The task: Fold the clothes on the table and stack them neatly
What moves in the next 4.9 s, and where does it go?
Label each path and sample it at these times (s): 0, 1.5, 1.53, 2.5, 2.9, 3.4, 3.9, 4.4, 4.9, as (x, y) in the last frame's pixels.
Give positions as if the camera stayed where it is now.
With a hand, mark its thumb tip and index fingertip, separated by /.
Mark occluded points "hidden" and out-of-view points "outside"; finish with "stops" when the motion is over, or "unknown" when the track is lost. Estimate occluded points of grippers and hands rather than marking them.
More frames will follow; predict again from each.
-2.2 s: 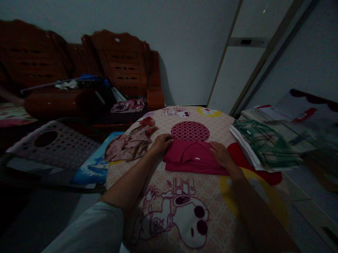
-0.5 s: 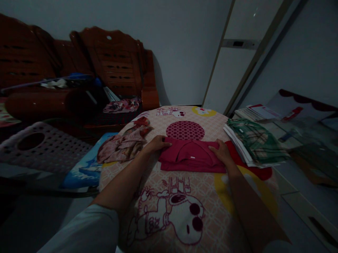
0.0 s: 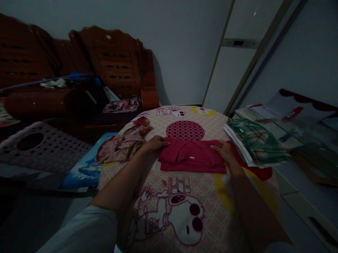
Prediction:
magenta shirt: (191, 155) (263, 142) (262, 142) (257, 141) stops
pink and red floral shirt: (125, 143) (125, 143) (125, 143) (166, 141) (186, 140) (190, 144) (184, 138) (188, 139) (187, 142)
right hand: (211, 146)/(212, 143) (285, 150)/(300, 151) (285, 150)/(301, 149) (197, 146)/(195, 141) (195, 144)/(196, 139) (208, 138)/(207, 139) (210, 138)/(209, 137) (222, 137)/(219, 138) (196, 146)/(197, 133)

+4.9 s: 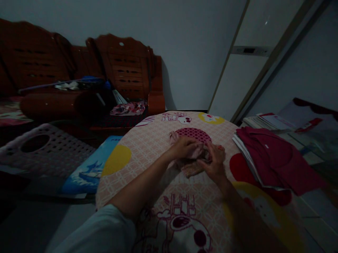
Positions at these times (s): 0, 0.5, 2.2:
left hand: (198, 146)/(197, 151) (175, 137)/(178, 131) (179, 141)/(177, 143)
right hand: (203, 157)/(205, 143) (222, 153)/(219, 150) (238, 151)/(236, 151)

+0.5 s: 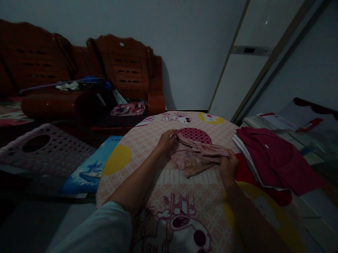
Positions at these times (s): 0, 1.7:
left hand: (175, 137)/(178, 131) (179, 141)/(177, 143)
right hand: (222, 153)/(219, 150) (238, 151)/(236, 150)

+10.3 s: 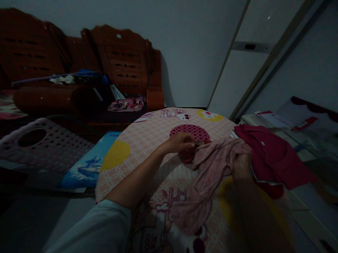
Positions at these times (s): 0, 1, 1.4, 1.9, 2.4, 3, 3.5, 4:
pink and red floral shirt: (209, 172) (205, 157) (210, 144) (205, 174) (195, 137) (193, 138) (195, 141) (190, 147)
left hand: (196, 146)/(195, 145) (215, 185)/(217, 178) (182, 138)/(185, 136) (150, 137)/(160, 139) (155, 112)/(155, 110) (190, 149)/(192, 144) (182, 147)/(175, 151) (151, 135)/(151, 138)
right hand: (238, 143)/(235, 145) (214, 155)/(210, 150) (238, 141)/(238, 140) (271, 167)/(259, 177) (227, 140)/(228, 127) (217, 151)/(219, 148) (220, 158)/(216, 154) (222, 174)/(218, 176)

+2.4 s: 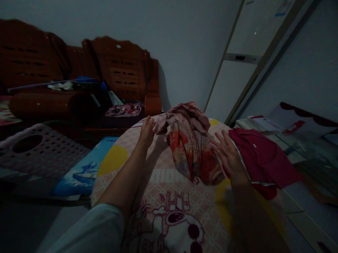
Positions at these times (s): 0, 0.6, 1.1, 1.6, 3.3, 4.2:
pink and red floral shirt: (191, 141) (190, 141) (192, 144) (186, 150) (180, 160) (185, 156)
left hand: (152, 117)/(153, 115) (187, 152)/(188, 147) (179, 150)/(172, 154) (149, 138)/(149, 142) unknown
right hand: (221, 142)/(221, 130) (213, 153)/(215, 151) (216, 160)/(212, 157) (217, 175)/(214, 178) (198, 160)/(200, 166) (174, 202)/(172, 195)

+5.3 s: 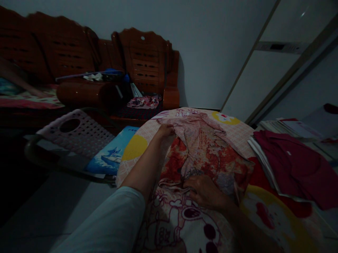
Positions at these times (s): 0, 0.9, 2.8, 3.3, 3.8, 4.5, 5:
pink and red floral shirt: (203, 155) (202, 152) (195, 156) (197, 156) (195, 154) (196, 155) (196, 157)
left hand: (174, 130)/(175, 128) (166, 124)/(167, 120) unknown
right hand: (192, 194)/(184, 190) (185, 184)/(185, 186) (131, 192)/(127, 190) (191, 189)/(190, 193) (201, 202)/(203, 200) (197, 194)/(194, 194) (192, 204)/(193, 208)

